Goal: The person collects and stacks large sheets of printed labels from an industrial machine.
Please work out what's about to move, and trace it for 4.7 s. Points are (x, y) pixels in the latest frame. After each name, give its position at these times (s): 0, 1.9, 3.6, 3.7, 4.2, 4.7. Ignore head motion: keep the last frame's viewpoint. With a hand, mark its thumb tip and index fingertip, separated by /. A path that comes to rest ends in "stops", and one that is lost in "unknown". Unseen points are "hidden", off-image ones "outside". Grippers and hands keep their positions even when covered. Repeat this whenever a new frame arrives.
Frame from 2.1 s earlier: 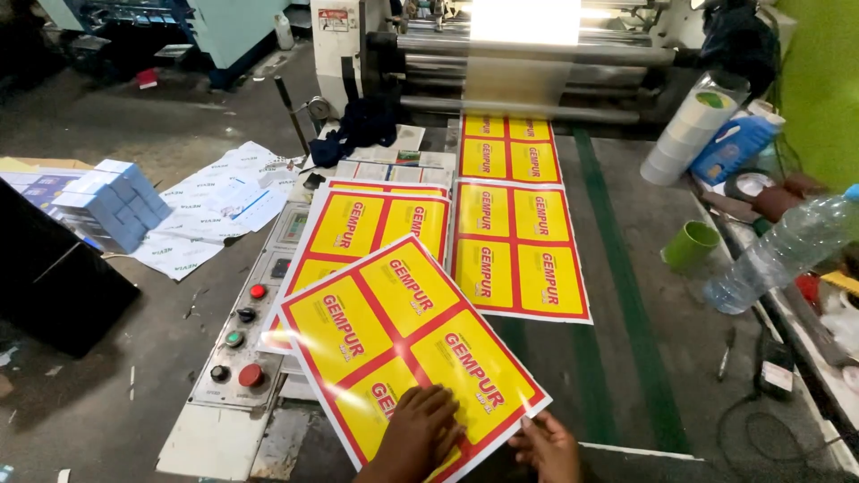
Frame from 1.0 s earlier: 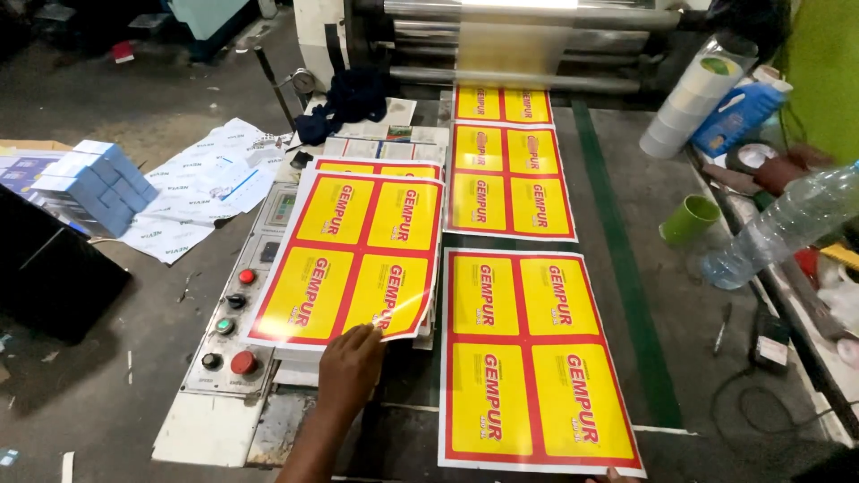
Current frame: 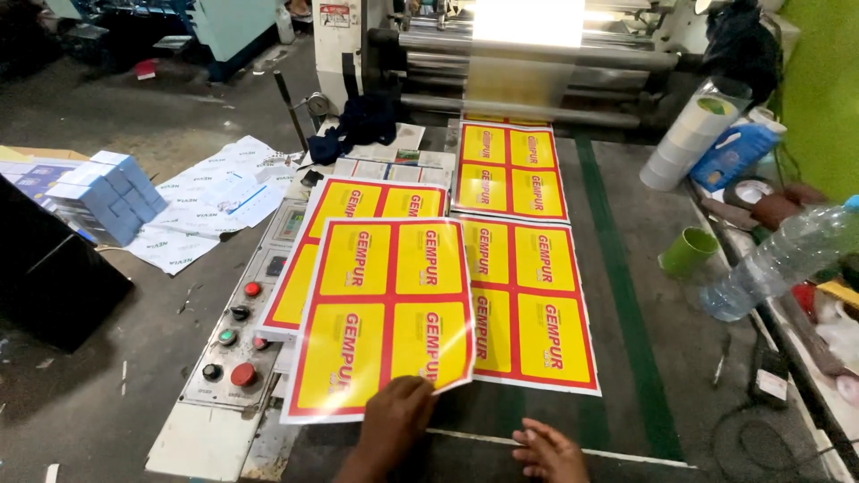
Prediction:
yellow and red label sheet: (387, 309) (517, 364) (519, 226) stops
yellow and red label sheet: (369, 205) (385, 273) hidden hidden hidden (523, 375)
left hand: (432, 400)/(429, 387) (391, 361)/(384, 356) (390, 376)/(376, 347) (390, 376)/(377, 349) (373, 340)/(368, 338) (368, 356)/(365, 348)
right hand: (532, 431)/(529, 424) (589, 472)/(591, 460) unknown

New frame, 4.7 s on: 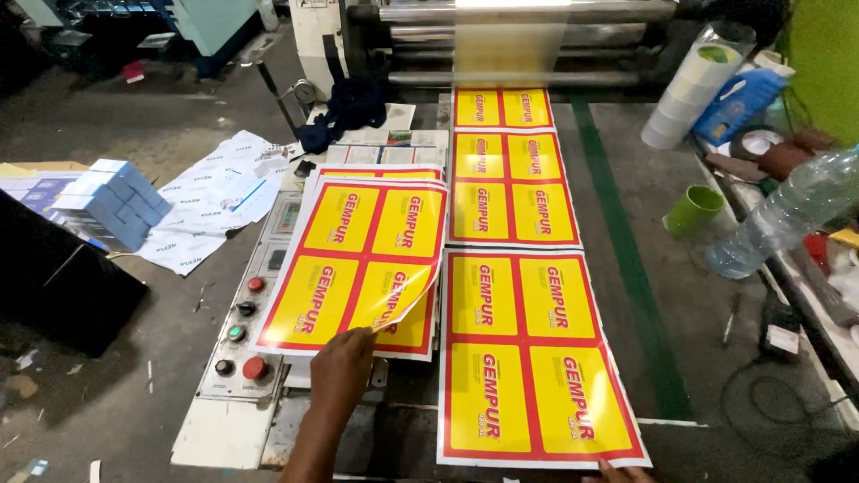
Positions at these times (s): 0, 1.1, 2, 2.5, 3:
yellow and red label sheet: (529, 347) (511, 192) stops
yellow and red label sheet: (360, 260) (407, 313) hidden hidden (527, 340)
yellow and red label sheet: hidden (356, 229) (356, 229) (366, 251) (369, 262)
left hand: (373, 341)/(368, 333) (474, 403)/(474, 384) (389, 354)/(384, 331) (374, 325)/(367, 318) (374, 329)/(367, 324)
right hand: (600, 452)/(605, 436) (511, 408)/(503, 397) unknown

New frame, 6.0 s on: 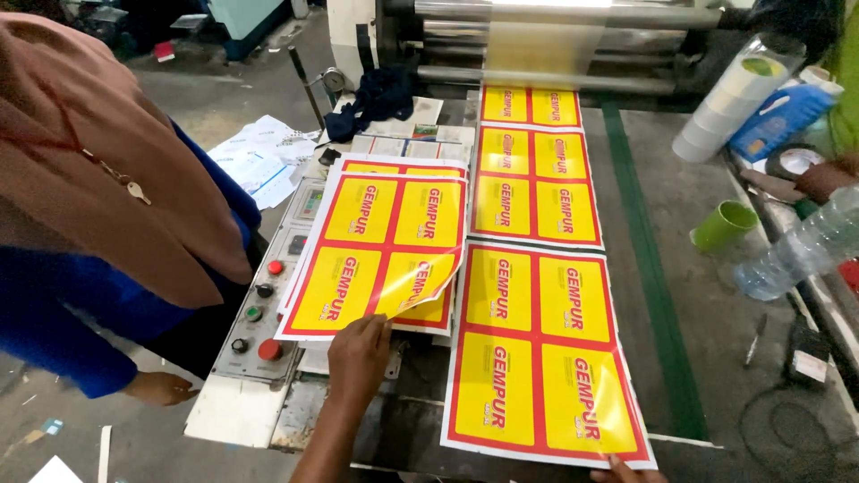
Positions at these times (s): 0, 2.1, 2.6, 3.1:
yellow and red label sheet: (538, 342) (533, 99) stops
yellow and red label sheet: (384, 251) hidden hidden (540, 336)
left hand: (386, 324)/(381, 320) (394, 340)/(388, 324) (383, 317)/(373, 317) (380, 321)/(375, 317)

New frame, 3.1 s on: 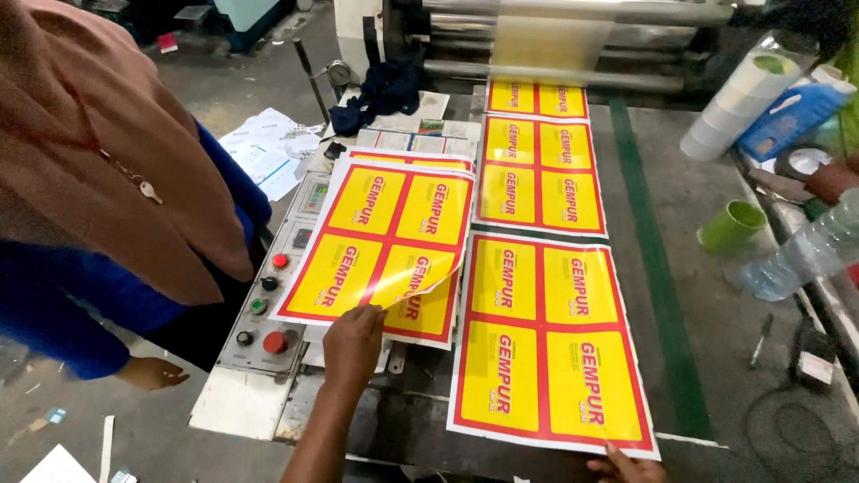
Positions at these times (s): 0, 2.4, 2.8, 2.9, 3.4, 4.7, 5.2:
yellow and red label sheet: (545, 331) (555, 162) stops
yellow and red label sheet: (388, 243) hidden (545, 335) (544, 326) (547, 188) stops
yellow and red label sheet: hidden (382, 237) (386, 248) (387, 248) (397, 266) hidden hidden
yellow and red label sheet: hidden hidden (405, 160) (405, 160) (405, 160) (405, 160) (385, 235)
left hand: (384, 315)/(378, 310) (399, 341)/(391, 311) (395, 336)/(394, 322) (396, 333)/(393, 319) (411, 356)/(410, 339) (396, 337)/(394, 318) (393, 315)/(385, 311)

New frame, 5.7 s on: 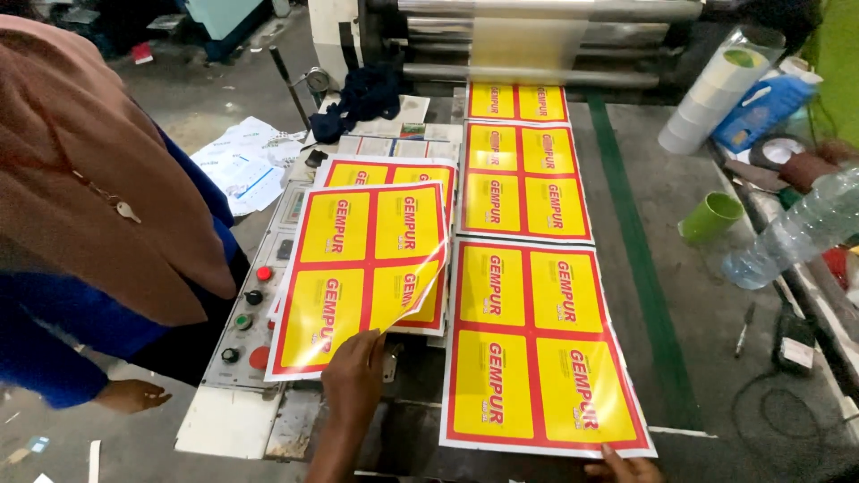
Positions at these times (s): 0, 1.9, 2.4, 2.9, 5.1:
yellow and red label sheet: (534, 337) (511, 103) stops
yellow and red label sheet: (365, 270) hidden hidden hidden (518, 118)
yellow and red label sheet: (389, 174) (373, 240) (372, 249) (375, 258) hidden
yellow and red label sheet: hidden hidden (388, 170) (388, 170) (374, 248)
left hand: (381, 338)/(375, 333) (377, 325)/(378, 312) (387, 331)/(381, 324) (387, 334)/(381, 331) (388, 334)/(388, 323)

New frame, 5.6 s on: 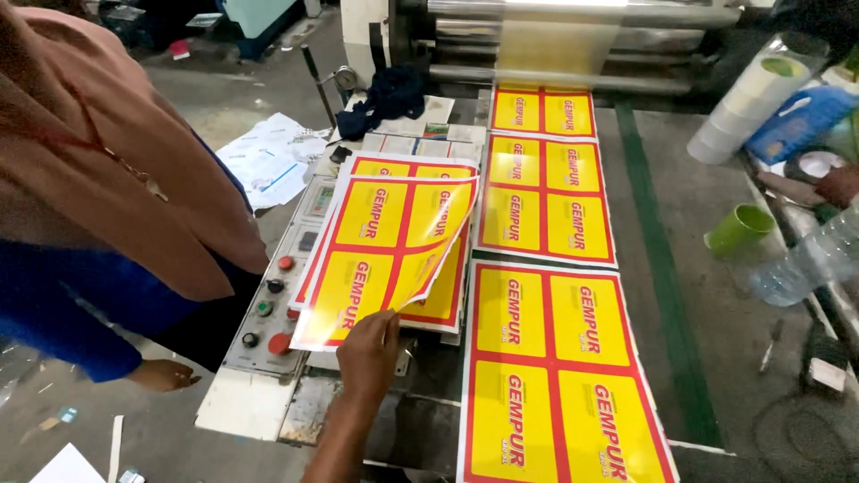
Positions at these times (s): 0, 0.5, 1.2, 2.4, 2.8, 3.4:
yellow and red label sheet: hidden (555, 333) (550, 202) stops
yellow and red label sheet: (392, 255) (404, 264) (442, 300) hidden hidden hidden
yellow and red label sheet: (409, 169) (409, 169) (409, 169) (397, 233) (401, 243) (401, 266)
left hand: (396, 321)/(390, 315) (403, 329)/(398, 320) (494, 403)/(494, 386) (412, 335)/(411, 320) (405, 316)/(398, 313) (404, 330)/(399, 326)

